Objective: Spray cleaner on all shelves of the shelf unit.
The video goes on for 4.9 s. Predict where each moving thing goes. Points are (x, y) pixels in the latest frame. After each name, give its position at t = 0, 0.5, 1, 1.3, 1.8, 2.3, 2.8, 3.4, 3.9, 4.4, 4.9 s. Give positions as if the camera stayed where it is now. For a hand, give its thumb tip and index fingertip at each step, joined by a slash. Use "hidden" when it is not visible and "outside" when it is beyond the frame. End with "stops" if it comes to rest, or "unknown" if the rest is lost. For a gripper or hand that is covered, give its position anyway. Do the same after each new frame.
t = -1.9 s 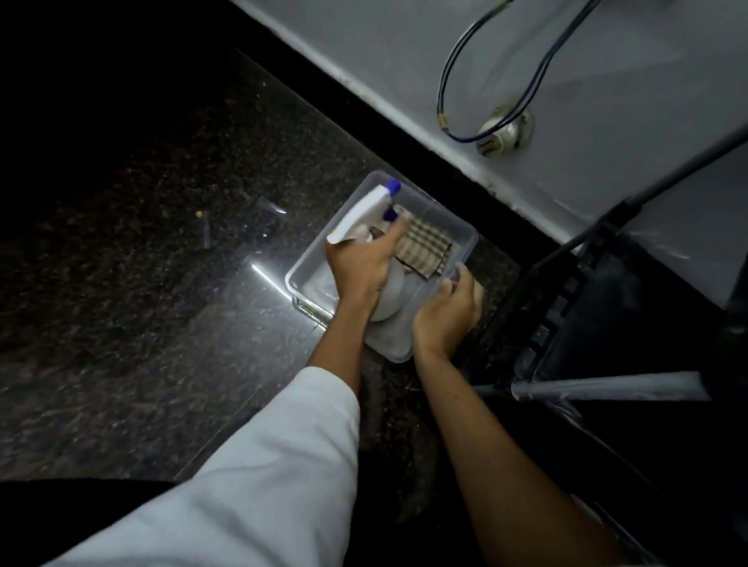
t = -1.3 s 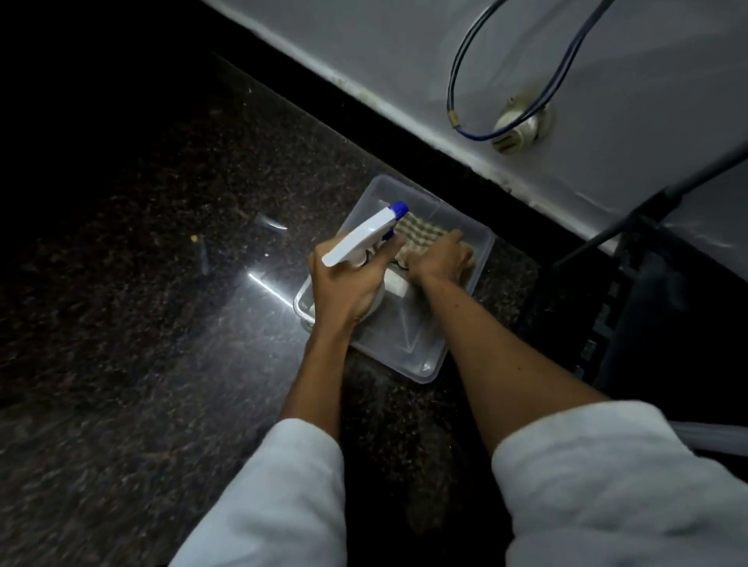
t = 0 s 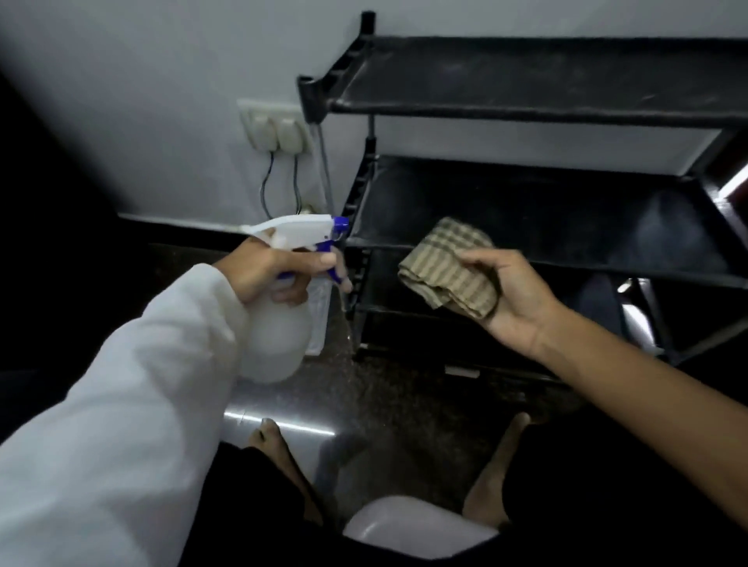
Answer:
white spray bottle with blue nozzle: (280, 306) (457, 253) (447, 287) (442, 295) (436, 304) (452, 314) (472, 332) (465, 308) (473, 315) (477, 319) (464, 308)
folded checkered cloth: (450, 269) (572, 200) (563, 234) (562, 241) (558, 244) (555, 239) (573, 245) (576, 252) (587, 251) (589, 250) (582, 249)
left hand: (340, 262)/(340, 274) (523, 189)/(515, 203) (526, 227)/(508, 242) (524, 231)/(495, 257) (529, 239)/(504, 243) (552, 245)/(508, 244) (584, 264)/(531, 259) (556, 234)/(520, 244) (581, 245)/(551, 263) (590, 256)/(559, 254) (561, 239)/(531, 231)
right hand: (454, 263)/(438, 254) (572, 195)/(563, 187) (563, 226)/(547, 216) (563, 234)/(549, 225) (560, 234)/(545, 227) (554, 235)/(542, 227) (573, 240)/(562, 230) (583, 237)/(565, 229) (592, 237)/(574, 231) (591, 239)/(575, 233) (590, 235)/(577, 226)

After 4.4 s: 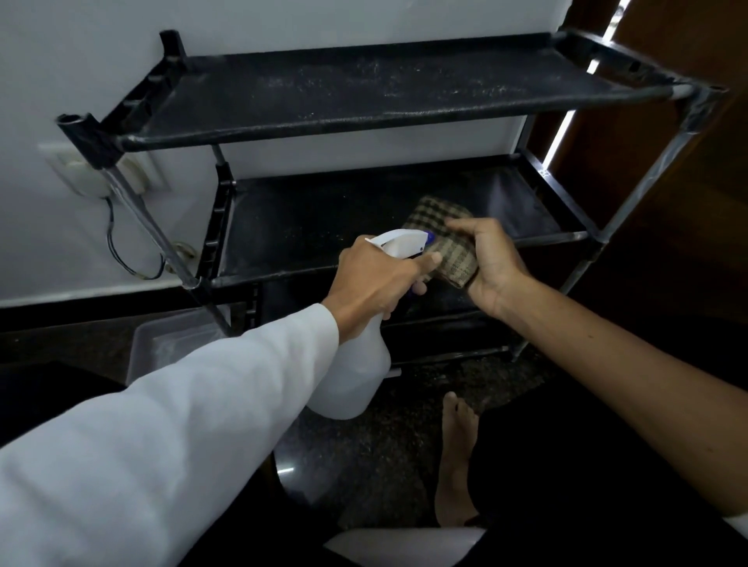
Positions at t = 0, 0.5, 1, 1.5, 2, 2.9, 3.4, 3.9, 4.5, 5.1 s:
white spray bottle with blue nozzle: (360, 333) (343, 328) (206, 204) (123, 239) (220, 178) (324, 165) (413, 170) (454, 177) (295, 309) (280, 340)
folded checkered cloth: (444, 240) (437, 241) (396, 232) (391, 232) (399, 221) (455, 188) (507, 180) (525, 184) (429, 216) (381, 263)
left hand: (440, 247)/(418, 250) (410, 238)/(386, 235) (263, 60)/(246, 80) (197, 85)/(192, 117) (302, 35)/(283, 57) (404, 35)/(370, 58) (495, 37)/(451, 50) (542, 47)/(497, 63) (330, 206)/(300, 194) (305, 244)/(280, 254)
right hand: (444, 229)/(432, 225) (441, 226)/(430, 219) (403, 212)/(390, 203) (395, 209)/(384, 202) (407, 198)/(395, 191) (466, 157)/(458, 157) (528, 150)/(512, 149) (547, 158)/(540, 151) (435, 194)/(429, 195) (386, 243)/(382, 244)

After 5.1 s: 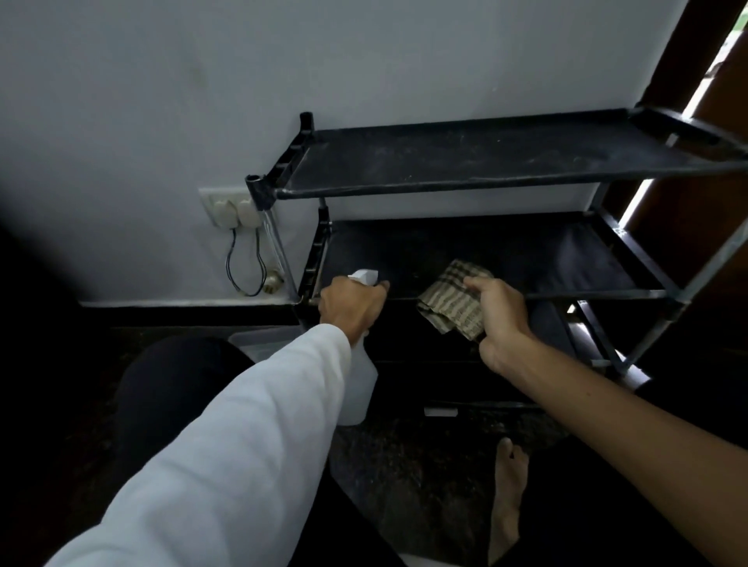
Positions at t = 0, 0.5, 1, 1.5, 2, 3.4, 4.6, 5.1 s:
white spray bottle with blue nozzle: (358, 357) (413, 346) (466, 342) (473, 376) (385, 419) (405, 418) (496, 424) (468, 442)
folded checkered cloth: (453, 299) (500, 310) (552, 321) (557, 338) (480, 365) (480, 390) (556, 412) (534, 409)
left hand: (389, 277)/(365, 284) (449, 266)/(421, 275) (512, 269)/(480, 275) (517, 308)/(484, 302) (408, 350)/(396, 342) (428, 343)/(410, 360) (522, 356)/(509, 365) (494, 375)/(475, 378)
right hand: (460, 281)/(456, 282) (508, 292)/(502, 293) (563, 304)/(552, 303) (566, 319)/(558, 318) (488, 350)/(482, 350) (487, 376)/(483, 373) (566, 402)/(559, 397) (542, 399)/(536, 395)

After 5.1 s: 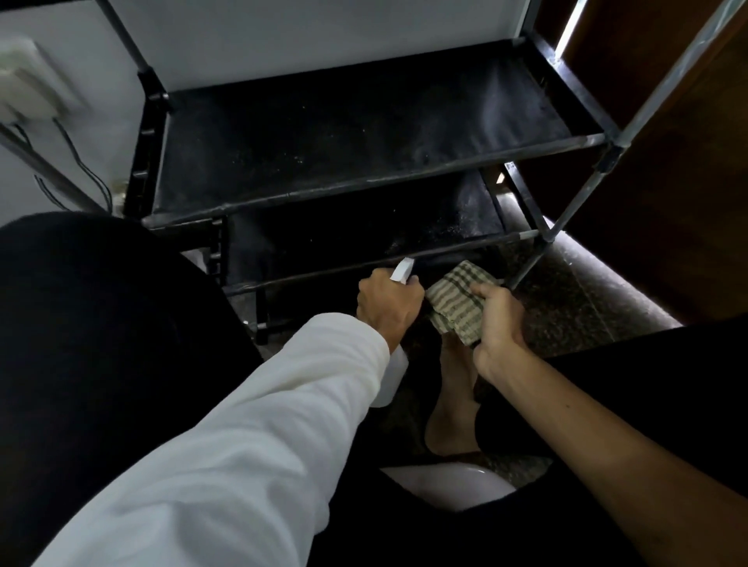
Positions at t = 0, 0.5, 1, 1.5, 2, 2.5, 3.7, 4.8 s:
white spray bottle with blue nozzle: (394, 348) (316, 379) (296, 394) (329, 385) (384, 375) (426, 363) (346, 362) (128, 358)
folded checkered cloth: (459, 300) (397, 311) (375, 331) (395, 336) (437, 344) (471, 346) (414, 337) (318, 348)
left hand: (415, 272)/(397, 278) (324, 308)/(314, 315) (294, 319)/(284, 335) (341, 310)/(322, 324) (403, 306)/(377, 314) (446, 293)/(422, 305) (359, 299)/(357, 308) (101, 306)/(114, 324)
right hand: (467, 289)/(461, 285) (406, 296)/(403, 296) (381, 316)/(379, 317) (403, 323)/(400, 322) (445, 334)/(443, 330) (476, 337)/(470, 334) (424, 323)/(419, 325) (322, 332)/(321, 328)

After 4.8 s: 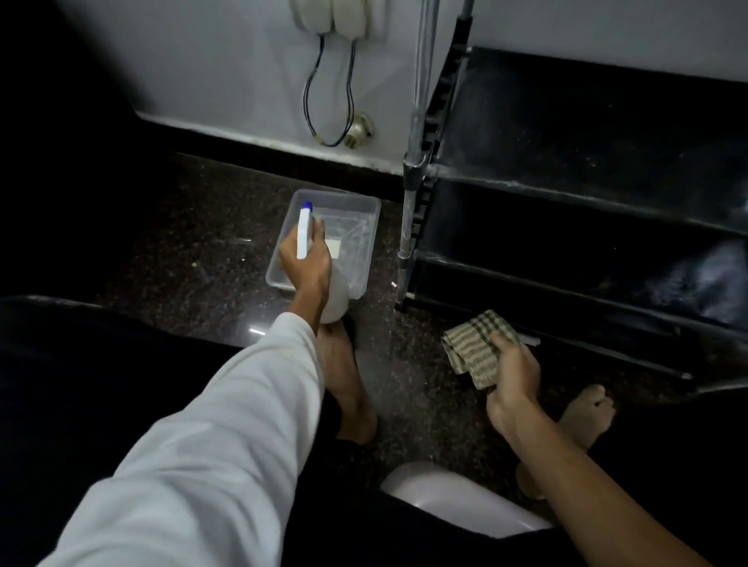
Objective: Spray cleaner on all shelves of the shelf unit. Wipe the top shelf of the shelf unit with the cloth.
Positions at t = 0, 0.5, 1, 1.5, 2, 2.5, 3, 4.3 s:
white spray bottle with blue nozzle: (324, 275) (330, 239) (329, 250) (333, 247) hidden hidden hidden hidden
folded checkered cloth: (478, 348) (480, 340) (478, 338) (534, 316) hidden outside outside outside
left hand: (320, 220)/(322, 240) (336, 206)/(332, 220) (337, 240)/(327, 246) (364, 112)/(367, 142) outside outside outside outside
right hand: (491, 336)/(489, 331) (495, 327)/(492, 321) (484, 327)/(485, 325) (545, 290)/(537, 279) unknown

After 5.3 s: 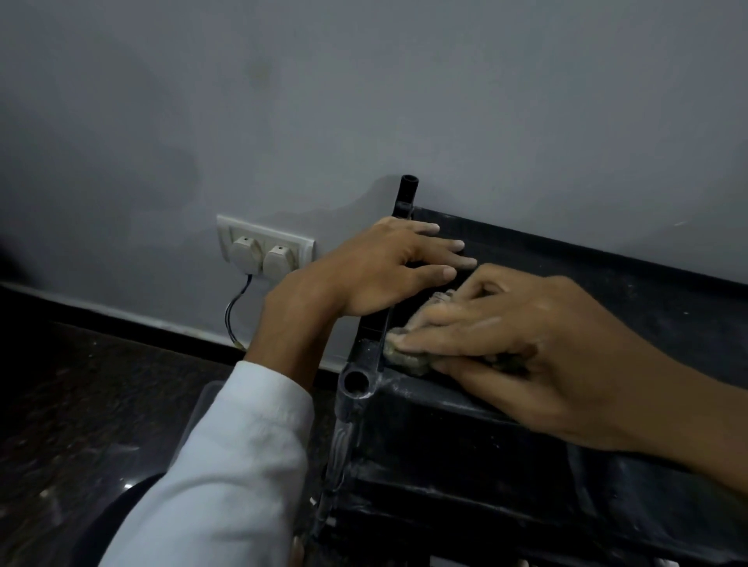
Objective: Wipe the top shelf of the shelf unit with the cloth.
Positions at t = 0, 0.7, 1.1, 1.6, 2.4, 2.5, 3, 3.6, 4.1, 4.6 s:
folded checkered cloth: (427, 345) (427, 342) (441, 327) (428, 331) (439, 291) (430, 317) (439, 296) (448, 283) (448, 259) (443, 284)
left hand: (453, 268)/(477, 258) (454, 266)/(479, 255) (445, 254)/(478, 232) (428, 250)/(465, 225) (418, 247)/(462, 215) (411, 253)/(460, 216) (412, 250)/(460, 209) (418, 245)/(422, 151) (410, 244)/(417, 146) (407, 246)/(417, 149)
right hand: (441, 368)/(415, 365) (434, 344)/(394, 337) (443, 336)/(410, 321) (423, 338)/(393, 326) (437, 297)/(409, 284) (432, 325)/(400, 311) (436, 303)/(409, 290) (450, 293)/(421, 279) (444, 264)/(416, 252) (436, 290)/(414, 273)

